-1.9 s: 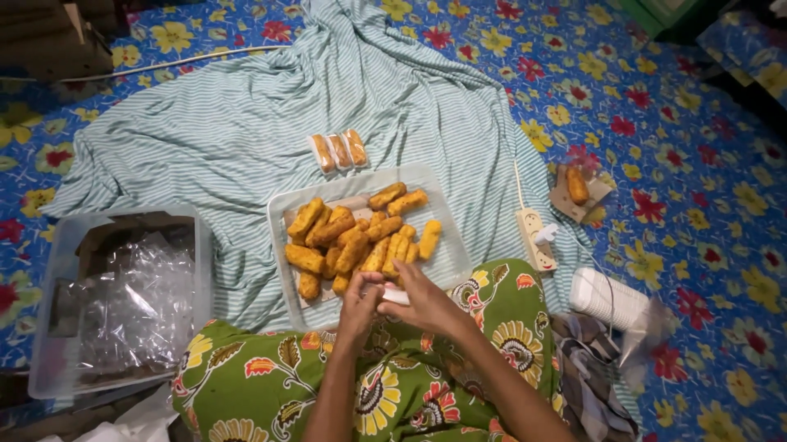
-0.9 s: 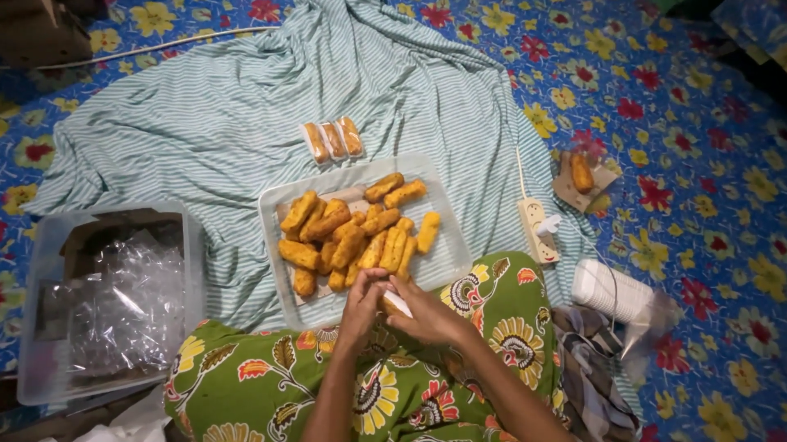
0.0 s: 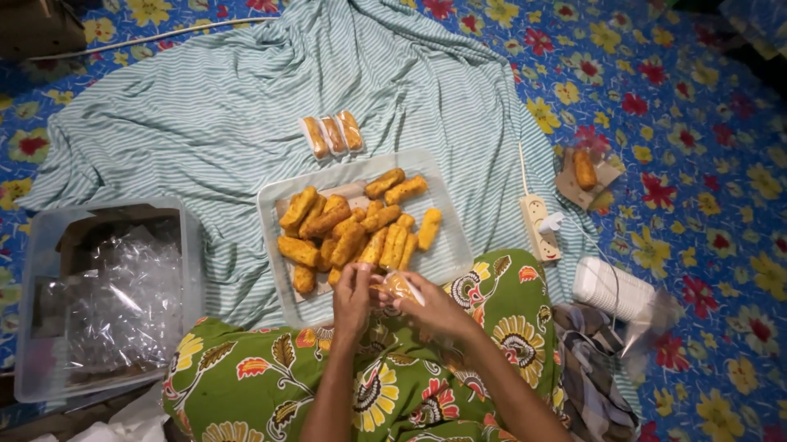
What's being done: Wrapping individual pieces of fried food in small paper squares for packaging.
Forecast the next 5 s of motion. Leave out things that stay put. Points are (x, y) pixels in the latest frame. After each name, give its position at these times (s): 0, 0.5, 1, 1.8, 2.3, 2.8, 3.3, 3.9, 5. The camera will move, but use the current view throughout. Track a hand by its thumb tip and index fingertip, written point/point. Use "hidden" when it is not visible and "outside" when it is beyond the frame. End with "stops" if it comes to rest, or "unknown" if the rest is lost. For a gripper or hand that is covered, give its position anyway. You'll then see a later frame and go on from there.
fried snack in white paper liner and clear wrapper: (403, 289) (408, 282) (433, 266) (436, 251) (443, 251) (434, 255) (426, 261) (427, 263) (438, 259)
left hand: (364, 264)/(373, 268) (373, 268)/(377, 267) (371, 275)/(380, 267) (397, 294)/(398, 275) (410, 301)/(402, 280) (416, 300)/(401, 277) (413, 296)/(396, 278) (412, 295)/(396, 278) (410, 287)/(405, 288)
right hand: (393, 312)/(392, 280) (403, 296)/(404, 272) (437, 262)/(433, 246) (477, 238)/(440, 229) (483, 241)/(447, 231) (468, 243)/(437, 232) (437, 255)/(427, 239) (415, 274)/(431, 254) (427, 266)/(443, 251)

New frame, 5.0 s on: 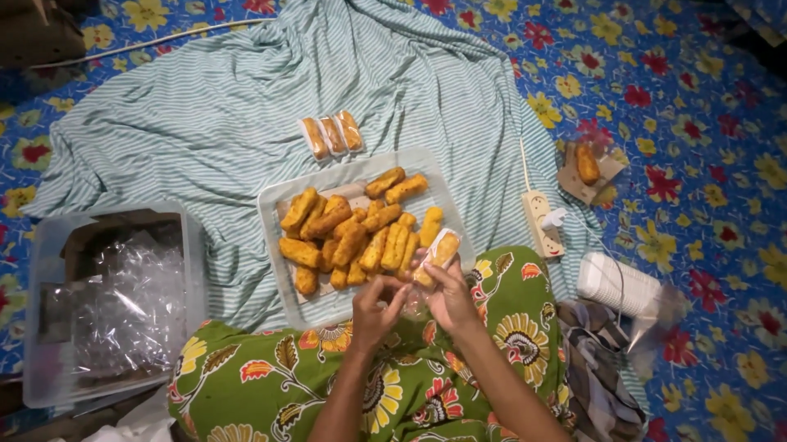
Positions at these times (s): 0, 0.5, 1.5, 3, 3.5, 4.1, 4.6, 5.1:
fried snack in white paper liner and clear wrapper: (437, 258) (447, 255) (458, 251) (466, 249) (443, 256) (437, 252) stops
left hand: (409, 287)/(404, 288) (407, 289)/(406, 291) (389, 278)/(389, 272) (385, 258)/(388, 233) (384, 280)/(385, 273) (396, 282)/(402, 274) (407, 287)/(406, 276) (411, 291)/(408, 270)
right hand: (425, 265)/(441, 250) (441, 259)/(453, 244) (450, 258)/(451, 240) (459, 251)/(473, 227) (437, 259)/(439, 237) (434, 256)/(442, 243) stops

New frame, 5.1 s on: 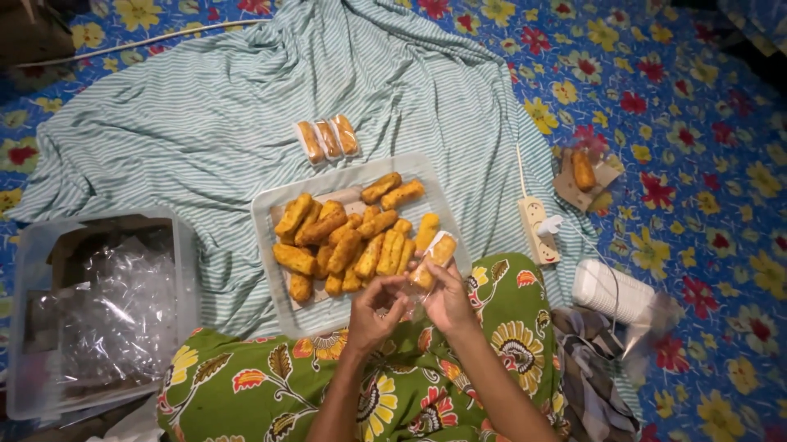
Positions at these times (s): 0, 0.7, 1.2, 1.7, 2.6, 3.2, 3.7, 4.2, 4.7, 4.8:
left hand: (407, 299)/(405, 277) (406, 303)/(406, 282) (401, 297)/(396, 283) (406, 296)/(403, 283) (403, 288)/(399, 282) (404, 292)/(401, 289) (404, 296)/(402, 288) (406, 299)/(405, 294) stops
right hand: (429, 264)/(436, 253) (431, 276)/(440, 252) (425, 283)/(438, 251) (412, 289)/(434, 258) (407, 290)/(432, 254) stops

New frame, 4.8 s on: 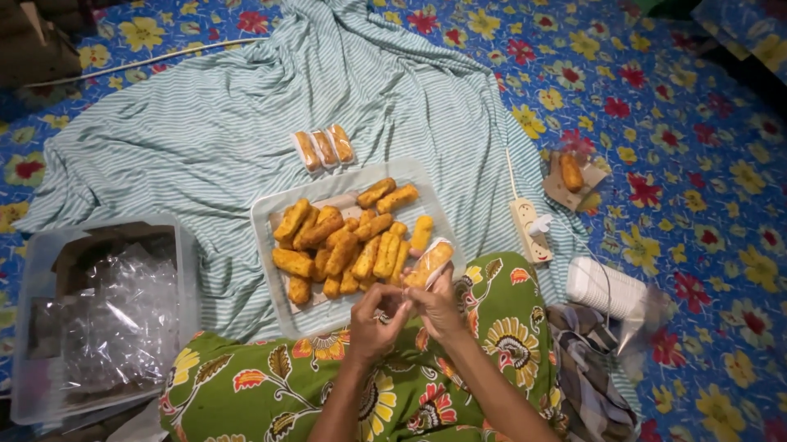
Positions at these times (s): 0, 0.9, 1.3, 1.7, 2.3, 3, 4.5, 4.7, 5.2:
fried snack in white paper liner and clear wrapper: (429, 265) (427, 261) (428, 262) (432, 264) (434, 263) (434, 261) (428, 241) (429, 243) (421, 255)
left hand: (410, 303)/(404, 295) (404, 295)/(405, 289) (406, 298)/(409, 292) (411, 301)/(415, 297) (411, 310)/(414, 303) (399, 309)/(403, 292) (390, 297)/(393, 291) (389, 297)/(391, 290) (402, 304)/(398, 287)
right hand: (400, 292)/(431, 255) (402, 288)/(432, 252) (400, 285)/(432, 255) (402, 287)/(436, 259) (412, 290)/(436, 245) (414, 289)/(435, 244) (402, 267)/(432, 232) (403, 270)/(433, 236) (397, 283)/(427, 249)

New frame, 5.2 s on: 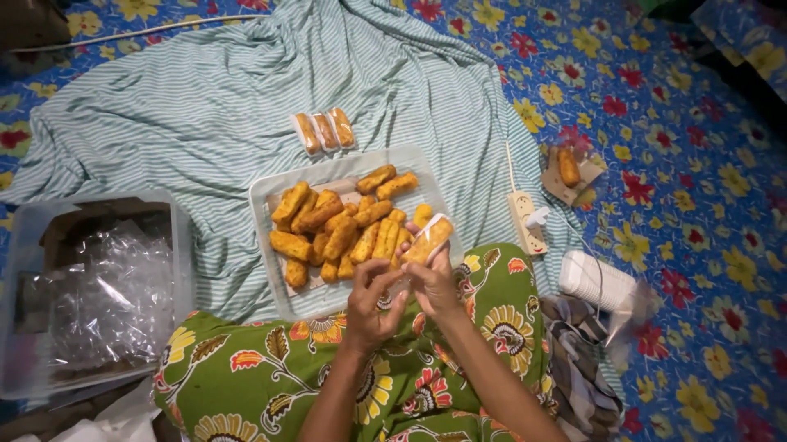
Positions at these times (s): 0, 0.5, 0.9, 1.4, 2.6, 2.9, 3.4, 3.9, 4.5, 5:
fried snack in white paper liner and clear wrapper: (427, 242) (424, 248) (423, 249) (422, 247) (428, 246) (417, 259) (401, 278) (398, 288) stops
left hand: (405, 289)/(402, 272) (411, 293)/(402, 280) (405, 283)/(405, 281) (402, 276)/(401, 279) (385, 268)/(384, 272) (372, 271)/(379, 279) (385, 278)/(379, 263) (378, 274)/(370, 262) (380, 269)/(368, 250) (384, 272)/(377, 265)
right hand: (401, 268)/(432, 236) (429, 249)/(431, 237) (432, 251)/(428, 232) (416, 271)/(425, 236) (408, 279)/(428, 235) (403, 299)/(415, 241) (401, 319)/(397, 260) (405, 327)/(389, 269) stops

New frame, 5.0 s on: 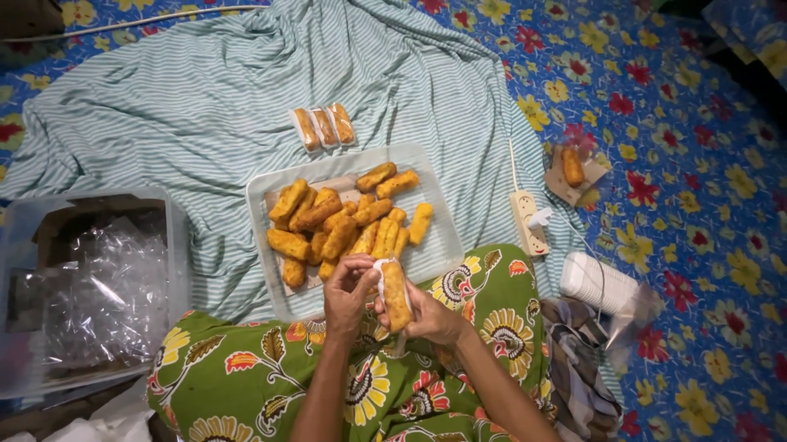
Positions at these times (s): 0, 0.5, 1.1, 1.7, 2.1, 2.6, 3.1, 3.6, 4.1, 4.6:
fried snack in white paper liner and clear wrapper: (393, 295) (394, 293) (395, 289) (393, 295) (401, 279) (394, 294) (390, 286) (388, 298) (401, 283) (398, 289)
left hand: (379, 272)/(372, 265) (375, 276)/(363, 256) (377, 276)/(361, 255) (374, 273)/(358, 255) (382, 272)/(366, 252) (378, 271)/(361, 253) (399, 289)/(364, 251) (394, 279)/(363, 245) (375, 266)/(354, 243) (387, 272)/(359, 244)
right hand: (401, 334)/(382, 275) (399, 335)/(382, 277) (402, 329)/(385, 274) (400, 335)/(386, 270) (408, 319)/(393, 268) (400, 333)/(385, 269) (408, 327)/(400, 263) (397, 341)/(394, 279) (407, 323)/(398, 262) (406, 328)/(391, 266)

